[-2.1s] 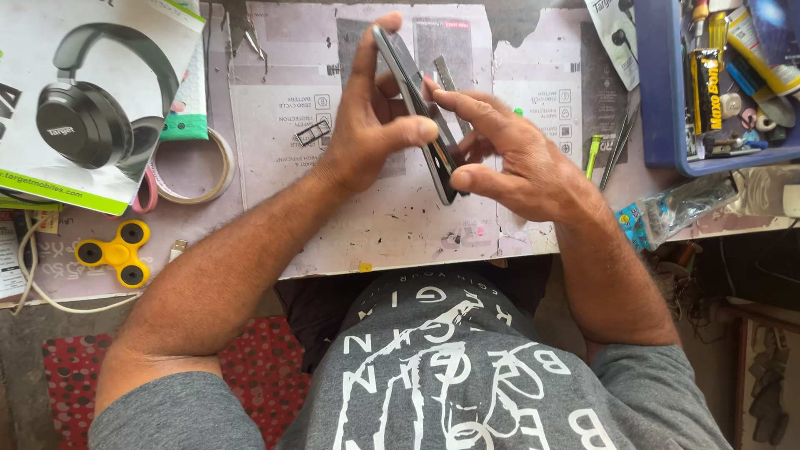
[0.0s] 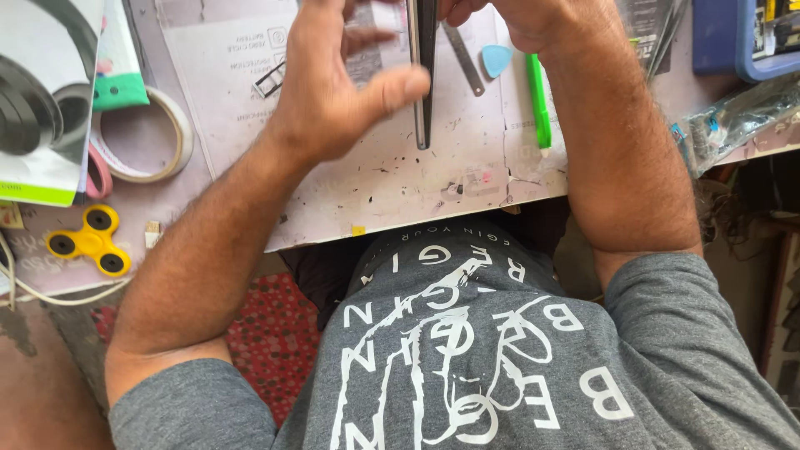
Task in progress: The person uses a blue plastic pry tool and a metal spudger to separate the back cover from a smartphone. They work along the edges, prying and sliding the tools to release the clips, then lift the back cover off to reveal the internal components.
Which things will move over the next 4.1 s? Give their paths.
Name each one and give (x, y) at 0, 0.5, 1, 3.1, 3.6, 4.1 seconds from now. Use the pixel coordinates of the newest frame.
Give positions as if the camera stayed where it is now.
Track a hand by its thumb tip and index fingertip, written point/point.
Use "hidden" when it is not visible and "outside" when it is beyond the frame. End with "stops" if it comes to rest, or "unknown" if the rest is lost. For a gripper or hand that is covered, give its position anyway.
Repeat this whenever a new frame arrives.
smartphone body with battery: (428, 53) (443, 74) (421, 55) (422, 71) (427, 54) hidden
dark phone back cover: (415, 53) (432, 75) (411, 53) (413, 68) (400, 54) (399, 60)
left hand: (410, 90)/outside (422, 147)/(432, 124) (436, 88)/outside (432, 94)/(423, 19) (424, 91)/(421, 23) (412, 92)/(425, 30)

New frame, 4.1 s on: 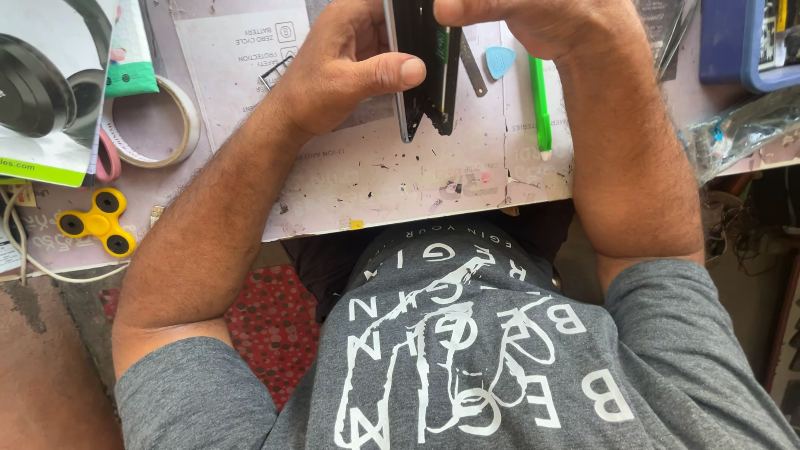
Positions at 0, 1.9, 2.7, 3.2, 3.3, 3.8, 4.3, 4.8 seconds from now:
smartphone body with battery: hidden outside (441, 2) outside outside (447, 5) stops
dark phone back cover: (404, 48) (312, 38) (312, 38) (312, 38) (312, 38) (312, 38) (321, 43) (271, 1)
black SIM card tray: (278, 71) hidden hidden hidden hidden (232, 59) hidden hidden

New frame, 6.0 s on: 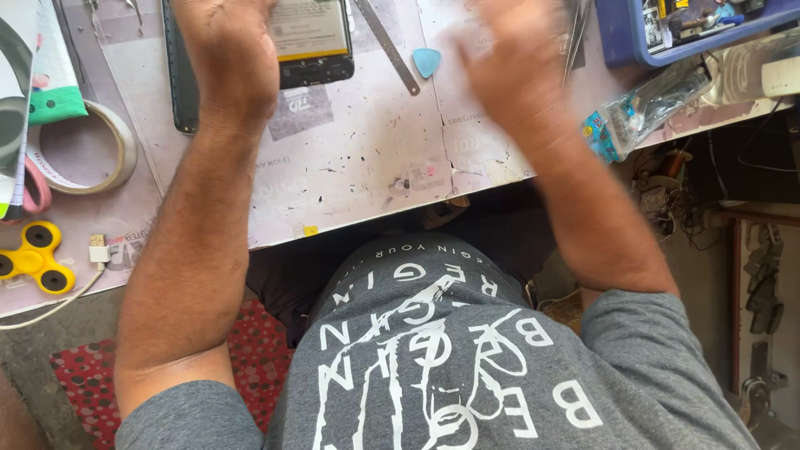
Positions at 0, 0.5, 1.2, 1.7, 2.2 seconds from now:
smartphone body with battery: (310, 20) (371, 18) (385, 18) (387, 25) (381, 64)
flat metal spudger: (386, 45) outside outside stops
left hand: outside/(272, 15) (357, 29)/outside (378, 48)/outside (378, 51)/outside (372, 59)/(347, 54)
right hand: (447, 48)/(468, 12) (444, 57)/outside (413, 53)/outside (431, 9)/outside (419, 50)/outside

